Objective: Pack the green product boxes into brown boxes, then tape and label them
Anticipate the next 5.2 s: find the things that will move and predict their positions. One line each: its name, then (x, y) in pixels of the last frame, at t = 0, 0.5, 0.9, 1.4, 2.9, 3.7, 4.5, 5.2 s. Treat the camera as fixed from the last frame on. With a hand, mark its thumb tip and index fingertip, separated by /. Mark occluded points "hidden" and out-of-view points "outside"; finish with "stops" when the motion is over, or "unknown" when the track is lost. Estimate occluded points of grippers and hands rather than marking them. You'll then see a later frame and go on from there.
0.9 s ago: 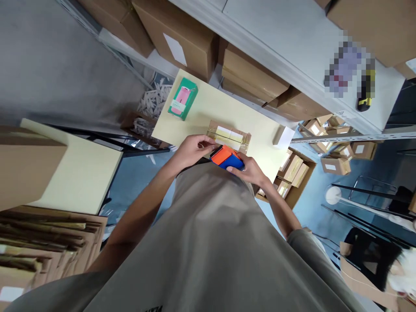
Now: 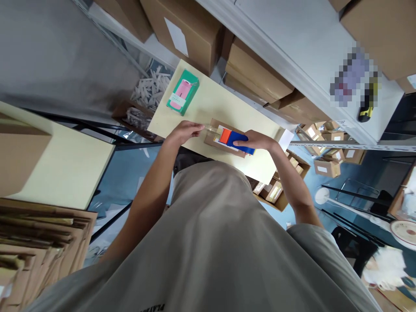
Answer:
orange and blue tape dispenser: (236, 140) (233, 140) (234, 141) (276, 159) (309, 81) (306, 17) (306, 32) (306, 32)
small brown cardboard box: (226, 139) (226, 139) (226, 139) (226, 139) (226, 139) (226, 139) (229, 140) (234, 131)
left hand: (208, 126)/(202, 128) (211, 130)/(206, 131) (213, 133)/(208, 132) (211, 131)/(209, 131) (289, 103)/(309, 97) (285, 83)/(309, 35) (219, 141)/(212, 137) (207, 141)/(211, 133)
right hand: (230, 146)/(243, 148) (226, 145)/(239, 148) (224, 146)/(239, 148) (266, 164)/(279, 168) (294, 95)/(301, 94) (302, 41)/(306, 20) (235, 143)/(247, 141) (247, 157)/(247, 145)

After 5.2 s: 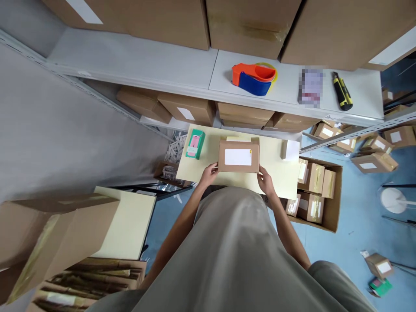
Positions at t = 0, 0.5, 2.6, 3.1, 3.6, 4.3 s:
small brown cardboard box: (239, 156) (235, 163) (80, 262) (79, 258) (82, 257) (84, 259)
crumpled white paper wad: hidden hidden hidden hidden (76, 225) (52, 281)
left hand: (219, 171)/(221, 164) (219, 158)/(218, 154) (79, 284)/(52, 284) (77, 282)/(61, 280) (84, 274)/(70, 271) (82, 275)/(69, 272)
right hand: (258, 174)/(254, 164) (255, 160)/(255, 158) (95, 231)/(98, 222) (66, 235)/(75, 228) (77, 229)/(77, 226) (41, 289)/(44, 285)

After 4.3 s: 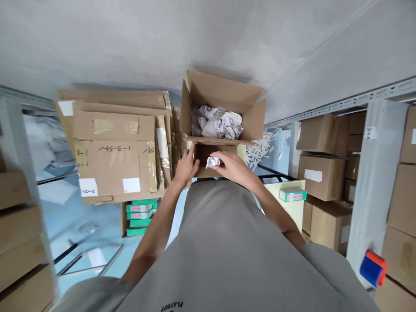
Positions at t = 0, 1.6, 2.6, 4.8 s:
small brown cardboard box: (214, 159) (213, 160) (230, 175) (220, 161)
green product box: (293, 195) (293, 195) (293, 195) (319, 224)
crumpled white paper wad: (213, 161) (215, 154) (226, 170) (286, 217)
crumpled white paper wad: hidden (205, 104) (236, 176) hidden
left hand: (197, 159)/(192, 140) (197, 160)/(193, 142) (219, 174)/(221, 151) (302, 226)/(304, 210)
right hand: (214, 165)/(208, 156) (208, 111)/(209, 107) (242, 180)/(254, 172) (285, 225)/(284, 222)

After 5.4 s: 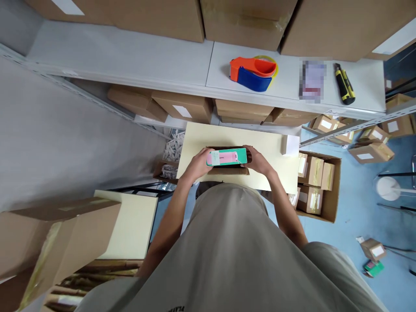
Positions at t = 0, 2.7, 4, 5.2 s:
small brown cardboard box: (228, 162) (228, 162) (64, 280) (69, 276)
green product box: (227, 157) (52, 290) stops
crumpled white paper wad: hidden hidden outside (76, 269)
right hand: (242, 165)/(241, 146) (20, 262)/(40, 249) (11, 291)/(1, 294) unknown

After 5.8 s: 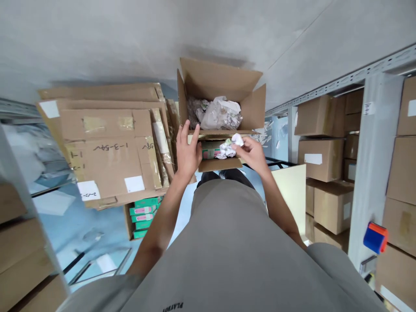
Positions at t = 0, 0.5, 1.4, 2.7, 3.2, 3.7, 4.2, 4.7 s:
orange and blue tape dispenser: (375, 237) (375, 237) (375, 237) (375, 237) (375, 237) (375, 237) (372, 232) (325, 237)
small brown cardboard box: (217, 152) (219, 149) (295, 209) (303, 218) (298, 216) stops
green product box: (211, 152) (219, 150) (293, 208) (300, 217) hidden hidden hidden hidden
crumpled white paper wad: (237, 140) (233, 152) hidden hidden hidden hidden hidden hidden
left hand: (203, 141)/(199, 125) (205, 159)/(191, 148) (287, 200)/(286, 191) (293, 211)/(308, 199) (297, 204)/(297, 203) (328, 217)/(331, 218) (344, 229)/(353, 233) (314, 233)/(310, 230)
right hand: (231, 143)/(233, 146) (239, 152)/(243, 149) (297, 223)/(290, 224) (306, 227)/(303, 221) (295, 225)/(295, 221) (339, 234)/(340, 229) (357, 228)/(364, 229) (322, 236)/(312, 225)

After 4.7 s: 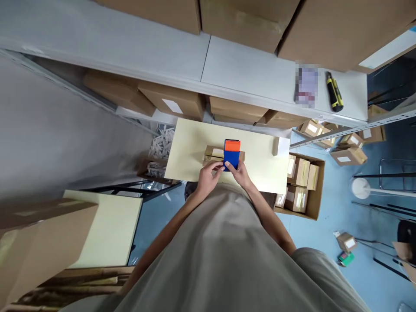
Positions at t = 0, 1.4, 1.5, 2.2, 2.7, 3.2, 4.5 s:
orange and blue tape dispenser: (231, 154) (229, 166) (228, 167) (237, 168) (224, 157) (224, 157) hidden
left hand: (224, 166)/(225, 165) (216, 166)/(216, 164) (215, 163)/(216, 161) (206, 156)/(205, 160) (201, 151)/(200, 154) (206, 152)/(203, 154) (207, 154)/(204, 155)
right hand: (225, 161)/(225, 156) (232, 181)/(233, 172) (230, 182)/(232, 172) (234, 170)/(244, 172) (219, 159)/(232, 161) (217, 161)/(230, 162) unknown

